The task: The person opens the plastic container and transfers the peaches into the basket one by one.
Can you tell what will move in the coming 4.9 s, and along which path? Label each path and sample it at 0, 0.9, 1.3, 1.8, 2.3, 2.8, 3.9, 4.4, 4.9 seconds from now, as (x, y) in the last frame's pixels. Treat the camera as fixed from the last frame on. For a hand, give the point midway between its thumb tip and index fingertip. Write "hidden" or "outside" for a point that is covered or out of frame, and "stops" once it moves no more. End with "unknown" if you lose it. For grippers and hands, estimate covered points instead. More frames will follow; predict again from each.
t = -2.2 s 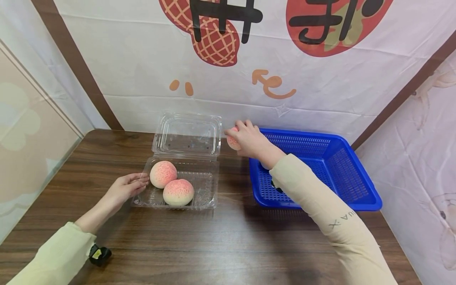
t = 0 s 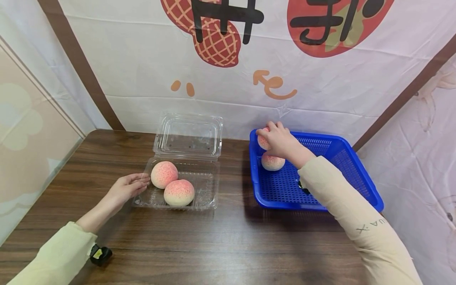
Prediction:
pink and cream peach: (266, 139) (277, 140) (282, 142) (287, 143) (291, 145) (295, 149) (297, 159) (304, 165) (296, 163)
right hand: (251, 144) (261, 143) (266, 144) (272, 146) (277, 148) (280, 151) (283, 162) stops

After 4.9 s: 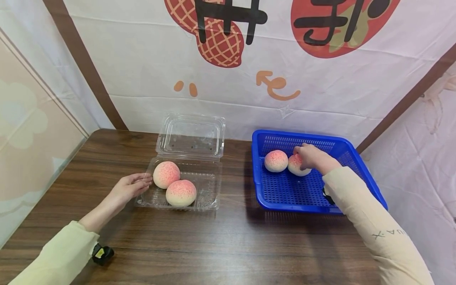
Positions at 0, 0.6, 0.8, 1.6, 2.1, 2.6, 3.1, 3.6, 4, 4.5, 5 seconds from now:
right hand: (289, 162) (286, 157) (283, 155) (274, 151) (271, 149) (266, 148) (259, 148) (253, 150) (249, 151) (241, 155) (236, 157)

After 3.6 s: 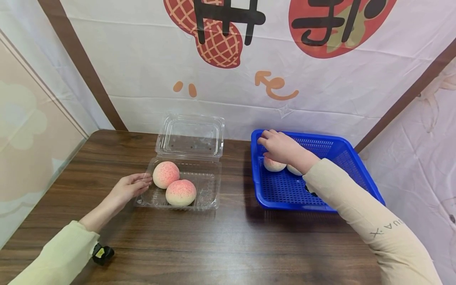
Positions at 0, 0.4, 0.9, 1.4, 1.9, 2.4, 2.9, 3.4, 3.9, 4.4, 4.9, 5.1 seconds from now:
right hand: (252, 149) (248, 151) (241, 154) (235, 156) (229, 158) (220, 161) (210, 162) (205, 164) (200, 168) (193, 170) (187, 174) (185, 175)

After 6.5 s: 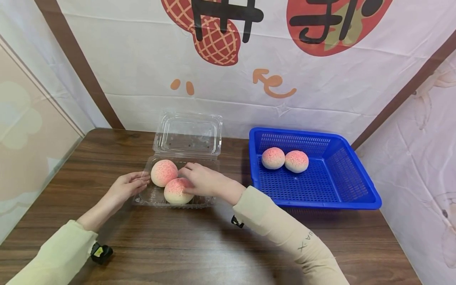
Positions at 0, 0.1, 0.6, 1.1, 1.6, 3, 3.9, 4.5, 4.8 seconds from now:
pink and cream peach: (179, 191) (179, 191) (178, 191) (177, 192) (180, 191) (190, 183) (191, 171) (192, 163) (193, 161)
right hand: (172, 183) (171, 184) (168, 188) (163, 191) (166, 191) (176, 186) (178, 176) (180, 168) (181, 164)

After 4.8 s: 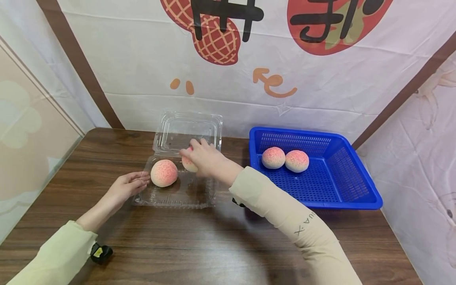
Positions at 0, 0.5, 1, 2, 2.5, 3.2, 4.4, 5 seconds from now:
pink and cream peach: (193, 161) (197, 155) (204, 151) (217, 148) (225, 149) (235, 150) (251, 150) (260, 151)
right hand: (181, 164) (187, 159) (192, 154) (202, 152) (209, 152) (221, 154) (238, 154) (246, 154)

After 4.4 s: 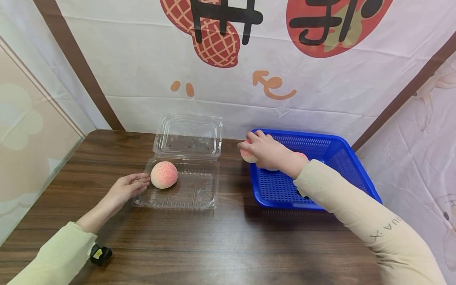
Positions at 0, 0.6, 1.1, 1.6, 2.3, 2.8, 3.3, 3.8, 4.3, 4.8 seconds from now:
pink and cream peach: (251, 151) (260, 153) (264, 156) (268, 161) (271, 171) (271, 175) (273, 184) (277, 186) stops
right hand: (238, 156) (246, 155) (251, 159) (256, 166) (259, 176) (258, 179) (260, 185) (262, 186) (261, 183) (263, 175)

